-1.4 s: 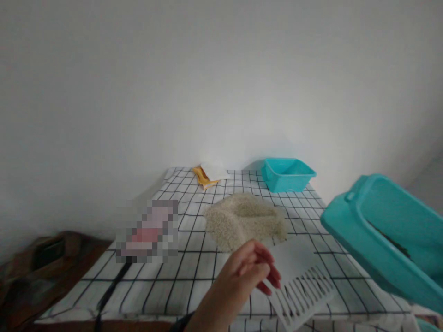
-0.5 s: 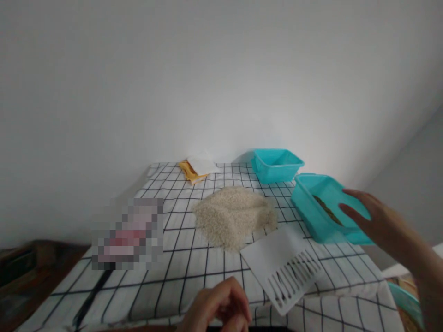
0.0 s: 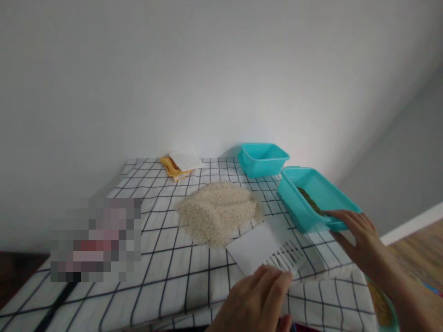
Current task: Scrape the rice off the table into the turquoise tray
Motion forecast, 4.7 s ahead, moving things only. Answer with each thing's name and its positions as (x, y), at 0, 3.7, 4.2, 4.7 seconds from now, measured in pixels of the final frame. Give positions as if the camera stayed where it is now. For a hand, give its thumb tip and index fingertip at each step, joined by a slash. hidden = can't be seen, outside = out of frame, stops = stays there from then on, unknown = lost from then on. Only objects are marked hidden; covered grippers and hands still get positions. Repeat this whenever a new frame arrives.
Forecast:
turquoise tray with green beans: (316, 199) (316, 199) (316, 199) (307, 195)
white slotted scraper: (267, 252) (255, 176) (250, 173) (301, 147)
right hand: (332, 231)/(326, 216) (271, 179)/(265, 182) (265, 174)/(260, 177) (313, 158)/(314, 170)

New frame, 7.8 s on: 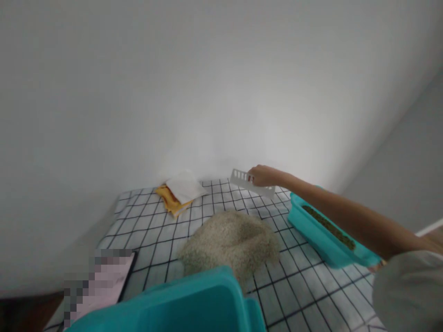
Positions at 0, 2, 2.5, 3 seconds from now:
white slotted scraper: (252, 184) (247, 267) (304, 265) (295, 287)
right hand: (251, 189)/(249, 184) (282, 273)/(269, 265) (323, 276)/(313, 260) (312, 293)/(302, 283)

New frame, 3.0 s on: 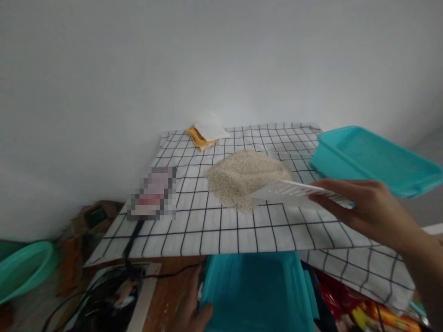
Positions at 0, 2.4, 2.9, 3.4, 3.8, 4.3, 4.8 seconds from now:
turquoise tray without beans: (255, 293) hidden (244, 280) (251, 283) (241, 284) (245, 285) (245, 285)
white slotted scraper: (298, 194) (270, 231) (265, 260) (277, 256) (259, 215) (240, 247) (274, 232)
right hand: (314, 197)/(305, 193) (307, 240)/(286, 236) (307, 277)/(283, 263) (319, 265)/(295, 255) (285, 220)/(273, 216) (272, 262)/(259, 252) (321, 247)/(300, 237)

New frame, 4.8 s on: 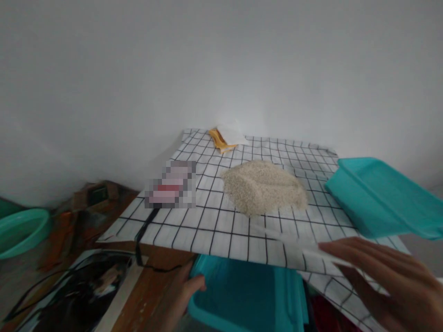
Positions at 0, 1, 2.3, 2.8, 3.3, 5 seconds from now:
turquoise tray without beans: (247, 295) (269, 295) hidden hidden (262, 298) (263, 298)
white slotted scraper: (294, 243) (304, 212) (285, 249) (280, 262) (302, 252) (286, 236)
left hand: (201, 281)/(204, 276) (223, 280)/(228, 274) unknown
right hand: (345, 267)/(323, 253) (335, 235)/(327, 227) (322, 272)/(305, 263) (321, 282)/(316, 296) (348, 264)/(331, 253) (325, 260)/(306, 253)

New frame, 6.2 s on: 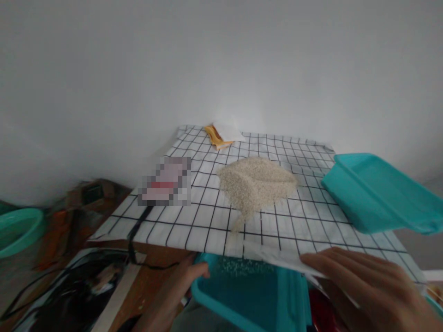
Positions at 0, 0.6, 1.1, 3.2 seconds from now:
white slotted scraper: hidden (318, 180) (288, 203) (263, 221)
left hand: (206, 270)/(205, 272) (207, 272)/(208, 270) (206, 272)/(207, 272) (217, 254)/(213, 267)

